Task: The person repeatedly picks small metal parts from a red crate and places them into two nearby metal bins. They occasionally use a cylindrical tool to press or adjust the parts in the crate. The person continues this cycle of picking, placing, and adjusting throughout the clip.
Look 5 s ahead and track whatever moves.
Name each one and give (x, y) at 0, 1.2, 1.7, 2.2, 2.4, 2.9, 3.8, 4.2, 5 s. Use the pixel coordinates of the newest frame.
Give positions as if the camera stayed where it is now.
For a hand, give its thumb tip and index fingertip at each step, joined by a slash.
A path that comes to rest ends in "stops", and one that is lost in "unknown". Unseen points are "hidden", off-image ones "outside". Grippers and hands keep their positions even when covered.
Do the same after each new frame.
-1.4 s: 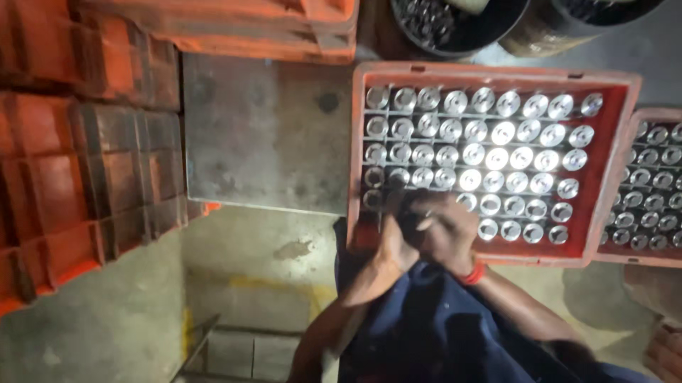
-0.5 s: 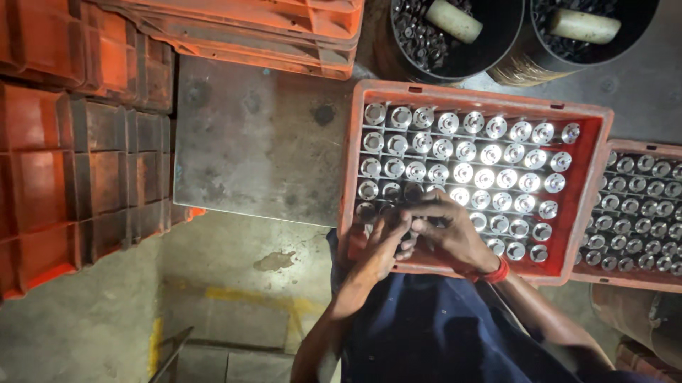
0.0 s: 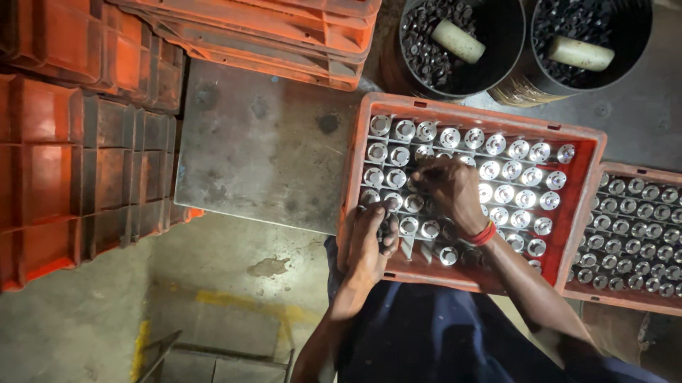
handful of small dark caps: (385, 228) (397, 217) (390, 221) (412, 243) (387, 229) (418, 245) (418, 240) (401, 232) (406, 225)
left hand: (382, 209)/(394, 204) (404, 193)/(408, 186) (387, 191)/(395, 199) (412, 211)/(411, 212) (379, 212)/(395, 219) (420, 226)/(420, 213) (415, 217)/(421, 221) (401, 205)/(404, 209) (403, 203)/(413, 196)
right hand: (418, 173)/(421, 167) (420, 190)/(418, 180) (431, 123)/(436, 117) (437, 232)/(440, 222) (445, 218)/(449, 210) (436, 227)/(428, 214) (436, 214)/(431, 203) (448, 157)/(449, 150) (451, 129)/(456, 122)

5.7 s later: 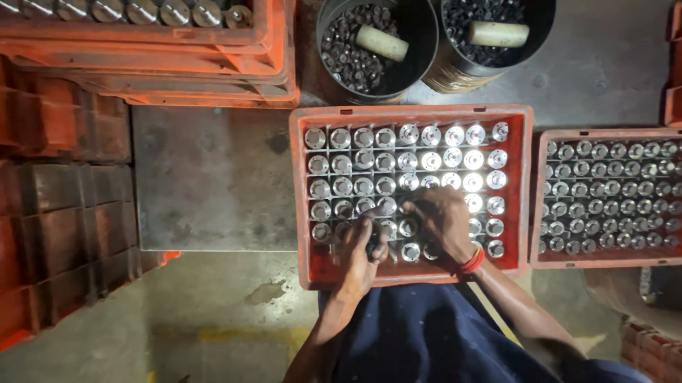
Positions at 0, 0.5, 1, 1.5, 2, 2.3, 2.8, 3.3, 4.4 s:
handful of small dark caps: (376, 243) (399, 246) (397, 244) (392, 247) (424, 253) (417, 246) (427, 253) (404, 252) (355, 235)
left hand: (368, 221)/(379, 213) (395, 229)/(402, 220) (396, 229)/(404, 218) (383, 227)/(393, 227) (428, 236)/(430, 217) (413, 234)/(417, 230) (429, 231)/(433, 223) (402, 230)/(402, 226) (346, 217)/(356, 214)
right hand: (410, 206)/(414, 199) (441, 223)/(441, 212) (430, 215)/(429, 204) (448, 203)/(451, 198) (458, 229)/(458, 218) (468, 206)/(464, 200) (467, 231)/(468, 218) (481, 197)/(486, 188) (401, 23)/(400, 30)

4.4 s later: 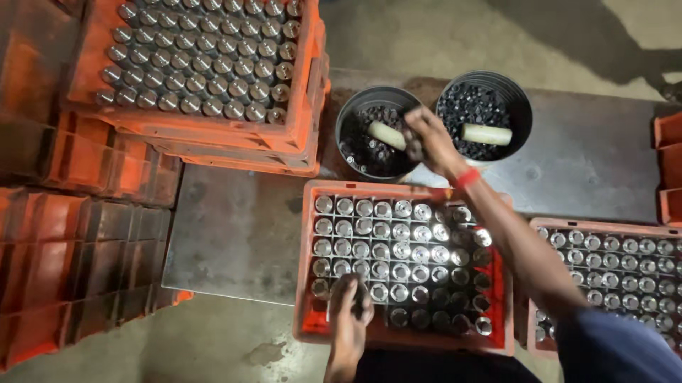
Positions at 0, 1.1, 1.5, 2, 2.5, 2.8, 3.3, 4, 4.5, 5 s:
handful of small dark caps: (359, 300) (368, 295) (386, 298) (375, 287) (375, 276) (377, 283) (389, 303) (402, 309) (387, 306) (382, 300)
left hand: (353, 282)/(363, 279) (363, 272)/(371, 276) (395, 278)/(398, 281) (370, 262)/(381, 258) (366, 260)/(383, 261) (375, 263)/(386, 256) (388, 283)/(395, 286) (400, 288)/(411, 281) (381, 283)/(395, 277) (375, 282)/(384, 284)
right hand: (410, 126)/(409, 131) (408, 250)/(409, 245) (402, 286)/(399, 276) (409, 226)/(410, 220) (417, 217)/(418, 209) (415, 207)/(418, 200) (436, 270)/(436, 261) (423, 282)/(419, 271) (432, 232)/(435, 225) (432, 223)/(436, 216)

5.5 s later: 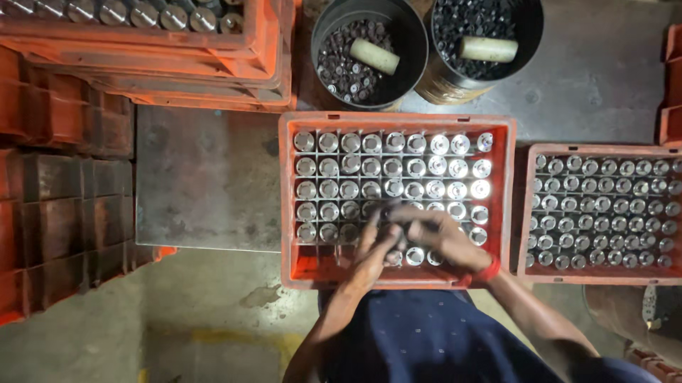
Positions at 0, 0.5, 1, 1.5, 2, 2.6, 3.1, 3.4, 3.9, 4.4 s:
handful of small dark caps: (391, 244) (380, 245) (392, 254) (388, 245) (397, 246) (388, 244) (376, 251) (363, 252) (351, 253) (342, 246)
left hand: (396, 232)/(396, 211) (374, 224)/(382, 229) (396, 241)/(393, 217) (383, 232)/(384, 223) (396, 228)/(400, 213) (385, 221)/(398, 215) (374, 231)/(375, 224) (359, 233)/(361, 228) (343, 232)/(355, 229) (337, 223)/(343, 217)
right hand: (411, 221)/(403, 209) (432, 233)/(422, 222) (400, 244)/(390, 235) (430, 185)/(436, 179) (407, 241)/(405, 228) (437, 175)/(441, 169) (450, 185)/(443, 176) (413, 152)/(403, 134) (337, 105)/(327, 84) (364, 69)/(350, 56)

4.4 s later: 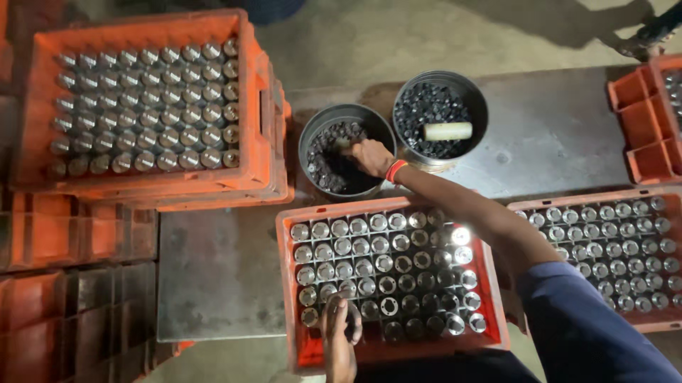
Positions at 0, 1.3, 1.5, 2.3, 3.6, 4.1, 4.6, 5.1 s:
handful of small dark caps: (348, 324) (391, 301) (395, 304) (402, 297) (411, 300) (424, 302) (414, 310) (418, 307)
left hand: (341, 302)/(347, 294) (378, 280)/(391, 285) (389, 279)/(397, 273) (394, 278)/(402, 274) (402, 286)/(410, 286) (427, 290)/(427, 274) (411, 287)/(418, 288) (425, 293)/(424, 282)
right hand: (349, 159)/(336, 151) (417, 215)/(423, 208) (426, 215)/(429, 215) (440, 215)/(440, 209) (454, 268)/(451, 258) (438, 292)/(430, 283) (461, 255)/(471, 248) (466, 254)/(465, 243)

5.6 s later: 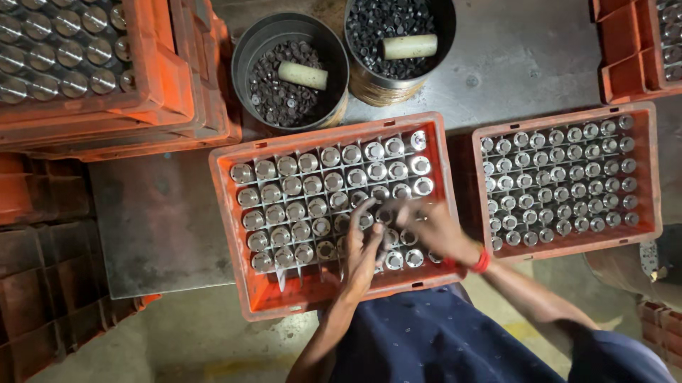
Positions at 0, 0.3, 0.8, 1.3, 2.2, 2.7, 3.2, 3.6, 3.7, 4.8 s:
red crate of shiny metal parts: (338, 215) (338, 215) (338, 215) (341, 212) (335, 203) (339, 203) (341, 207) (342, 208) (342, 209) (345, 202)
off-white cylindrical pressing tool: (409, 47) (409, 47) (409, 47) (405, 43) (489, 272) (488, 205) (481, 152) (437, 123) (437, 120) (439, 161)
handful of small dark caps: (378, 239) (365, 248) hidden hidden hidden hidden hidden hidden hidden hidden
left hand: (380, 226)/(375, 206) (364, 224)/(366, 217) (311, 237)/(301, 232) (241, 217)/(232, 231) (242, 208)/(241, 217) (246, 207)/(240, 217) (248, 209)/(241, 219) (248, 211)/(242, 221) (249, 210)/(243, 220) (252, 206)/(247, 217)
right hand: (398, 213)/(392, 204) (424, 167)/(423, 158) (459, 104)/(456, 103) (396, 53)/(397, 27) (463, 270)/(479, 253) (456, 214)/(471, 196) (452, 159)/(463, 144) (429, 128)/(434, 99) (431, 122)/(442, 93) (416, 173)/(423, 152)

